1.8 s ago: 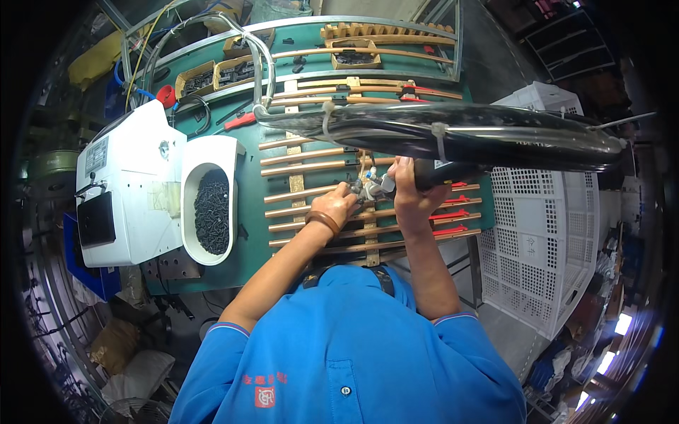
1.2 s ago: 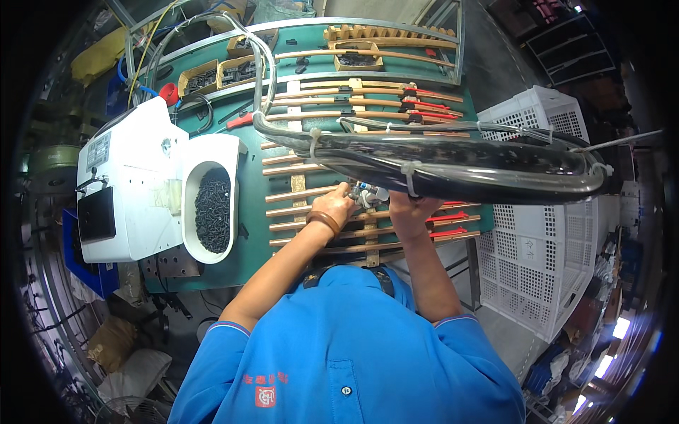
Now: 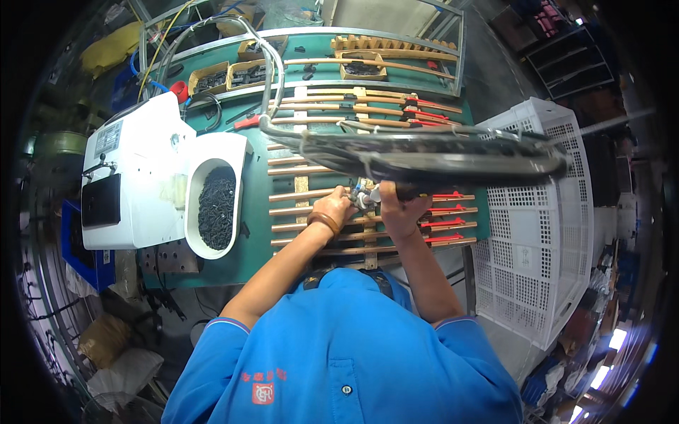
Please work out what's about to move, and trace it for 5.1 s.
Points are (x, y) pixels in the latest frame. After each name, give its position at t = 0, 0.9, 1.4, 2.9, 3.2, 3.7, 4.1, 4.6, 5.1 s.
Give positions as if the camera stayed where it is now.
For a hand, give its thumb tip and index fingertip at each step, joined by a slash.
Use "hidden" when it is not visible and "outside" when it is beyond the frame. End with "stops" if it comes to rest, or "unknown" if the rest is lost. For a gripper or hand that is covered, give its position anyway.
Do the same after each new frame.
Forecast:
black electric screwdriver: (408, 189) (477, 159) (468, 176) (474, 170) (459, 169) (442, 170) (436, 148) (421, 146) (412, 133)
left hand: (354, 211)/(345, 207) (331, 228)/(344, 218) (344, 232)/(349, 224) (366, 212)/(357, 207) (360, 216)/(351, 209) (356, 222)/(346, 222) (354, 210)/(347, 211) (364, 210)/(353, 212) (399, 242)/(398, 234)
right hand: (385, 181)/(395, 173) (447, 148)/(461, 132) (435, 164)/(453, 148) (440, 161)/(454, 141) (428, 161)/(441, 141) (408, 169)/(419, 143) (399, 149)/(425, 118) (379, 222)/(377, 212) (391, 214)/(385, 211)

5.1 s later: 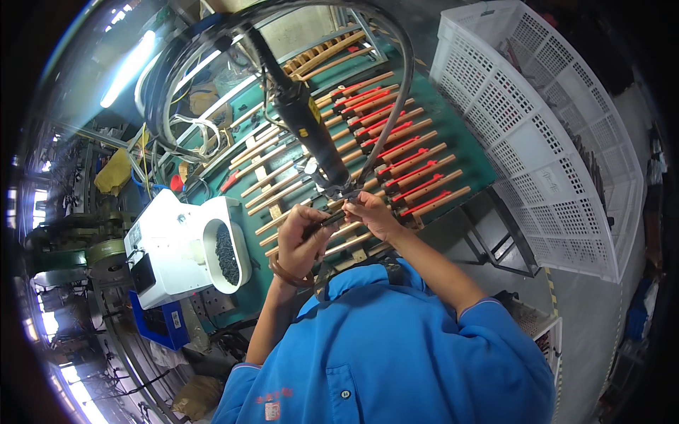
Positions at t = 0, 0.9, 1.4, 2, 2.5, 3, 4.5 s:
black electric screwdriver: (310, 129) (320, 141) (336, 117) (347, 92) (357, 81) (308, 82) (308, 84)
left hand: (325, 228)/(318, 221) (359, 207)/(358, 202) (373, 182)/(375, 189) (388, 158)/(386, 168) (389, 157)/(383, 163) (346, 158)/(345, 157) (319, 222)/(323, 210)
right hand: (349, 204)/(346, 203) (367, 212)/(364, 210) (386, 195)/(381, 197) (394, 173)/(390, 176) (394, 172)/(390, 180) (403, 184)/(401, 188) (333, 221)/(335, 216)

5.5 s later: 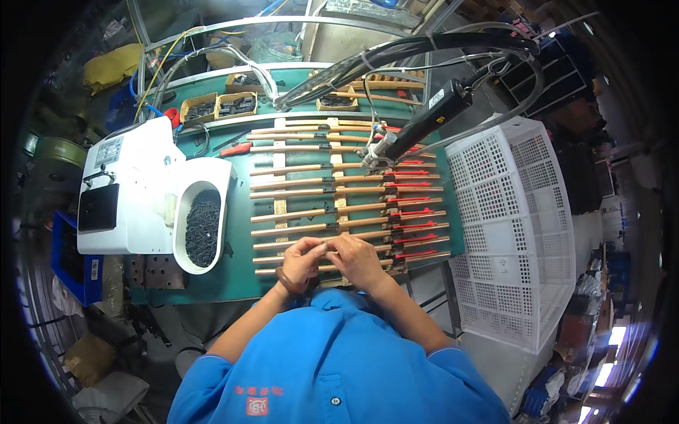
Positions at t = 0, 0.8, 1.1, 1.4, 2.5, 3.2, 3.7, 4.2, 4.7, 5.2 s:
black electric screwdriver: (424, 124) (401, 153) (406, 157) (406, 162) (424, 180) (431, 180) (430, 171) (430, 180) (405, 192) (397, 198)
small black plastic clip: hidden hidden hidden hidden (323, 239) (335, 286) (329, 286) (331, 233) stops
left hand: (322, 246)/(323, 242) (335, 216)/(333, 213) (333, 225)/(331, 220) (332, 228)/(332, 224) (319, 237)/(324, 235) (327, 289)/(338, 285) (325, 291)/(330, 284) (327, 241)/(326, 235) stops
right hand: (333, 250)/(335, 245) (365, 158)/(384, 123) (370, 167)/(386, 132) (367, 170)/(385, 136) (388, 183)/(408, 151) (390, 186)/(409, 155) (388, 174)/(416, 145) (394, 182)/(417, 151) (372, 192)/(398, 161) (364, 198)/(390, 168)

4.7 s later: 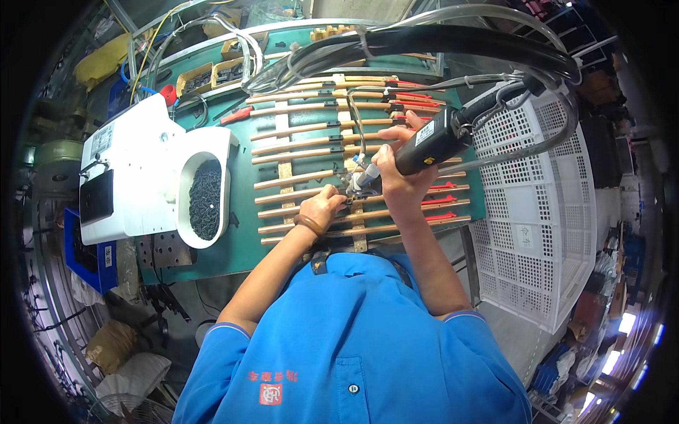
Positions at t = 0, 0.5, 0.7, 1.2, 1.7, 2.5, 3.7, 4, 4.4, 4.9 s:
black electric screwdriver: (421, 149) (411, 158) (410, 157) (403, 169) (392, 174) (416, 149) (465, 141) (462, 141) (452, 157) (441, 174)
small black plastic clip: hidden hidden hidden hidden hidden hidden (326, 216) (330, 221) (333, 218) (346, 220)
left hand: (343, 205)/(344, 200) (344, 205)/(343, 199) (343, 205)/(342, 200) (343, 206)/(337, 202) (343, 205)/(336, 203) (342, 202)/(337, 196) (323, 214)/(331, 218) (329, 222)/(335, 215) (332, 222)/(337, 210) (342, 222)/(339, 216)
right hand: (382, 149)/(411, 114) (374, 156)/(402, 123) (373, 158)/(399, 124) (369, 163)/(388, 143) (358, 169)/(369, 162) (378, 146)/(392, 125) (423, 135)/(438, 107) (422, 135)/(439, 107) (417, 149)/(436, 119) (406, 162)/(426, 136)

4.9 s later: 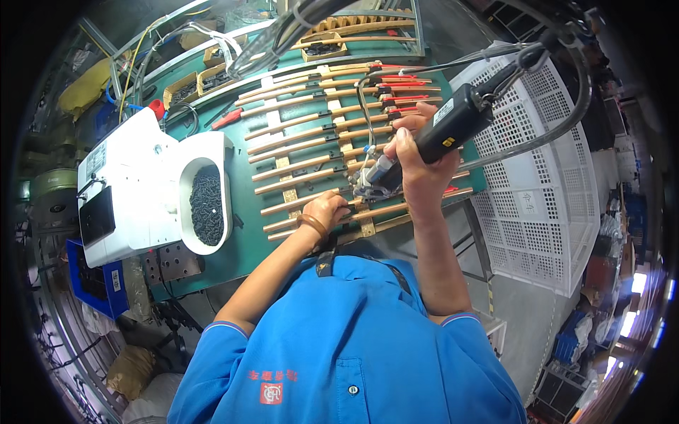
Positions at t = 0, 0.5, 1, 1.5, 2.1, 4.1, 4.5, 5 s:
black electric screwdriver: (439, 136) (433, 137) (421, 110) (404, 84) stops
right hand: (402, 134)/(419, 107) (387, 134)/(404, 108) (388, 118)/(401, 99) (396, 198)/(397, 196) (358, 211)/(374, 205) (363, 202)/(362, 199) (356, 204)/(354, 202) (356, 200)/(356, 200)

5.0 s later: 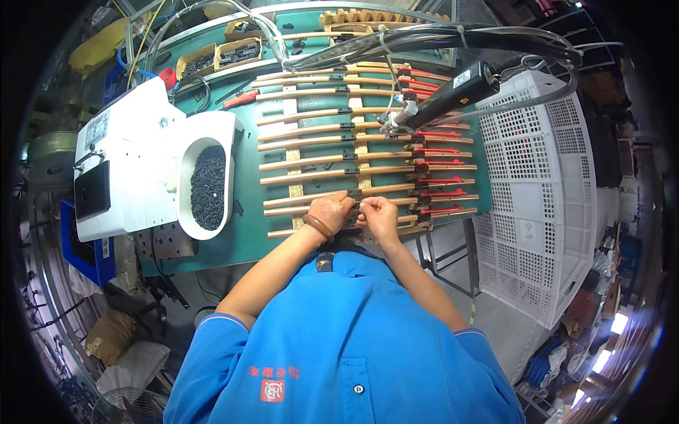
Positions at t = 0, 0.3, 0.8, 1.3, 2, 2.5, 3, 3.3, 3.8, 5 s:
black electric screwdriver: (448, 99) (448, 99) (448, 99) (450, 130) (444, 185) (442, 186) (446, 193) (445, 192) (441, 193) (513, 179)
left hand: (353, 209)/(350, 204) (352, 207)/(347, 207) (352, 208)/(348, 204) (353, 207)/(349, 202) (352, 206)/(346, 202) (352, 206)/(346, 202) (352, 207)/(346, 202) (351, 207)/(346, 202) (352, 207)/(344, 202) (345, 198)/(341, 188)
right hand: (361, 202)/(361, 202) (359, 201)/(360, 201) (415, 160)/(447, 133) (419, 108)/(439, 90) (411, 163)/(430, 138) (404, 168)/(426, 140) (408, 171)/(429, 147) (407, 171)/(429, 147) (403, 171)/(425, 147) (468, 138)/(492, 115)

